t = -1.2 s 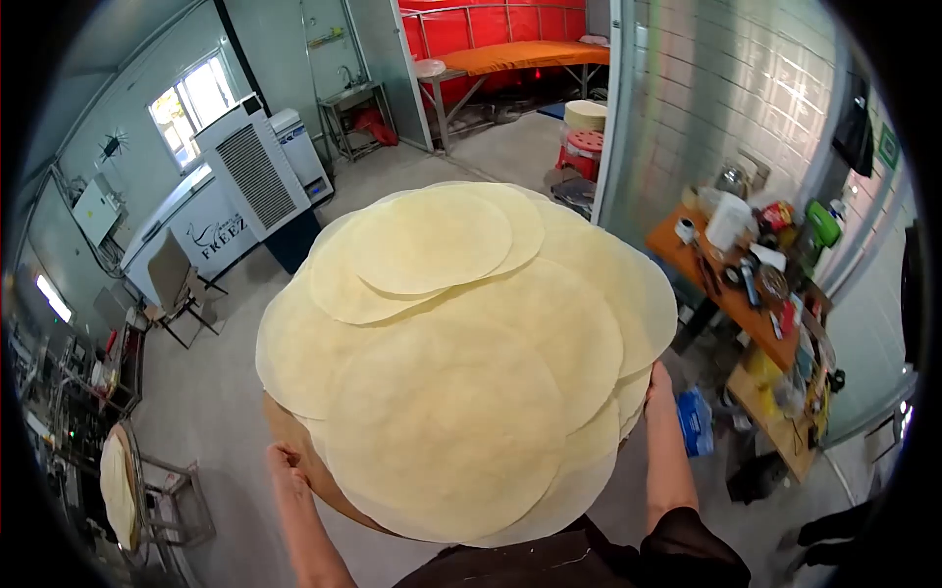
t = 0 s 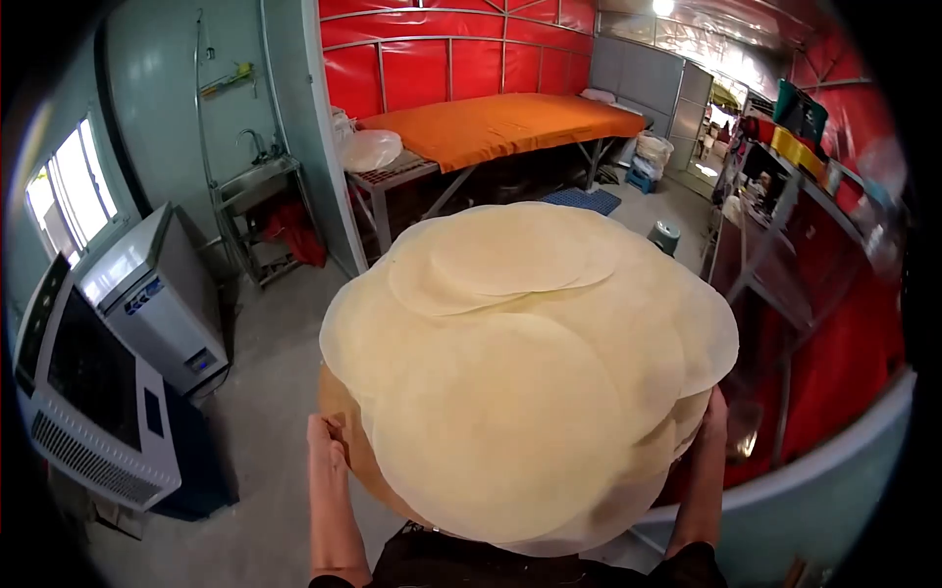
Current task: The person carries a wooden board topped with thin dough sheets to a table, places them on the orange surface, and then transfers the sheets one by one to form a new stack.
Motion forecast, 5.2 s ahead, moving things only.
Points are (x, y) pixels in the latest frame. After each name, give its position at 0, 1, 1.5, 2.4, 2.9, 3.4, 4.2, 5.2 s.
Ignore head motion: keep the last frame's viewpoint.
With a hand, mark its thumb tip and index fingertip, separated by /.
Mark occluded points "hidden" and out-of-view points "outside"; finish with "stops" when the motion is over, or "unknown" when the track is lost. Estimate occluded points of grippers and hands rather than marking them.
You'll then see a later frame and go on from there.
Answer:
round wooden board: (508, 390) (529, 153) (529, 130) (539, 105) (543, 155) (546, 258) (423, 470) hidden
pile of thin dough sheets: (525, 370) (546, 172) (538, 149) (539, 115) (539, 115) hidden hidden hidden
left hand: (332, 419)/(326, 423) (459, 154)/(457, 154) (479, 126)/(476, 126) (482, 95)/(482, 97) unknown
right hand: (707, 372)/(692, 367) (613, 147)/(610, 149) (592, 131)/(589, 133) (581, 124)/(579, 126) unknown

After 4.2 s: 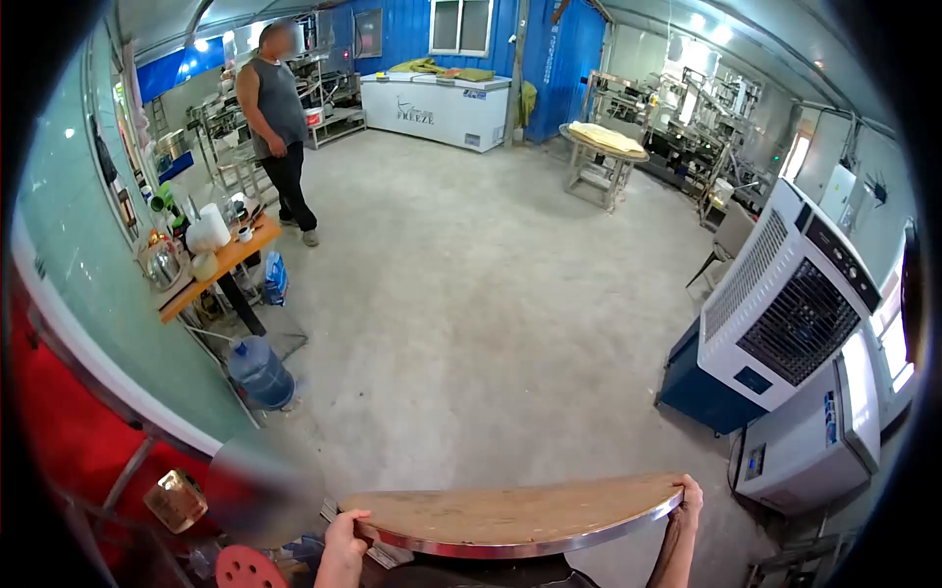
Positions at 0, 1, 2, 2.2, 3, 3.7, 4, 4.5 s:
round wooden board: (515, 514) (503, 219) (411, 119) (391, 111) (313, 108) (262, 134) (262, 145) (259, 148)
left hand: (365, 513)/(361, 504) (434, 195)/(431, 198) (377, 120)/(375, 124) (361, 110)/(358, 115) (300, 100)/(298, 102) (256, 126)/(253, 129) (261, 140)/(259, 144) (292, 140)/(292, 143)
right hand: (681, 480)/(677, 482) (597, 205)/(595, 207) (446, 91)/(445, 93) (420, 83)/(419, 85) (338, 83)/(336, 85) (284, 110)/(283, 111) (284, 122)/(285, 125) (281, 123)/(281, 126)

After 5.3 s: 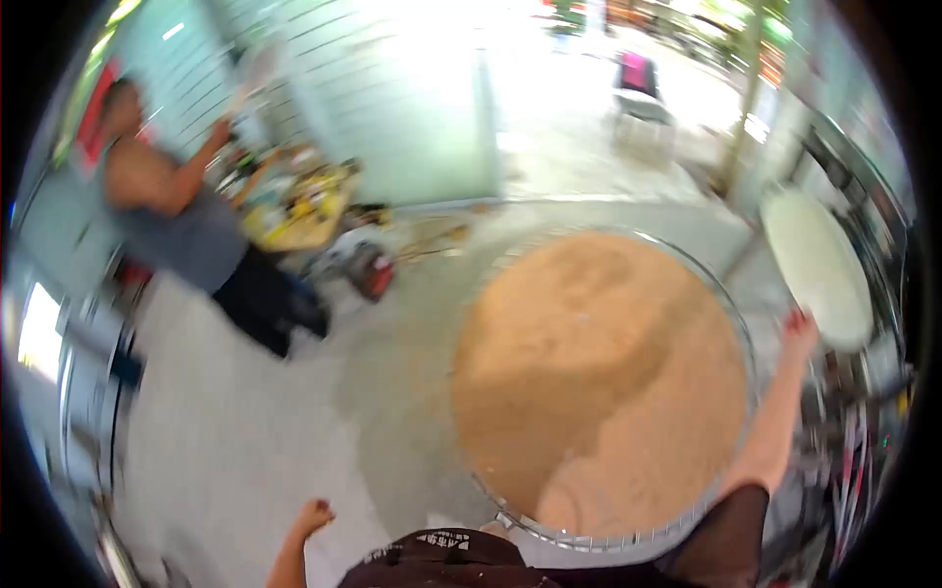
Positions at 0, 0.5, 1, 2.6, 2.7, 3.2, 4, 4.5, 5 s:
single thin dough sheet: (817, 268) (525, 414) (289, 443) hidden hidden hidden hidden hidden hidden
left hand: (333, 515)/(327, 507) outside outside outside outside (122, 571)/(125, 573) (125, 554)/(127, 553) (111, 543)/(113, 544) (100, 535)/(103, 538)
right hand: (807, 311)/(803, 310) (579, 414)/(570, 421) (309, 428)/(307, 431) unknown

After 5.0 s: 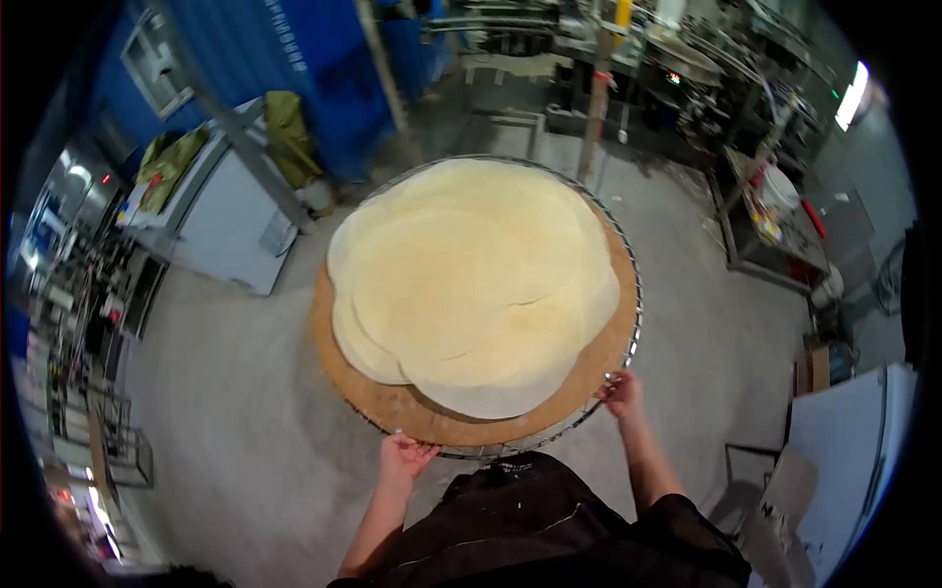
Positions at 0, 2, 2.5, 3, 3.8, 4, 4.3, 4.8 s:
single thin dough sheet: hidden hidden (440, 285) (439, 296) (432, 341) (420, 367) (373, 468) outside
round wooden board: (475, 306) hidden (477, 315) (479, 320) (481, 349) (474, 360) (419, 428) outside
pile of thin dough sheets: (473, 287) hidden (479, 296) (480, 305) (479, 329) (471, 343) (410, 418) outside

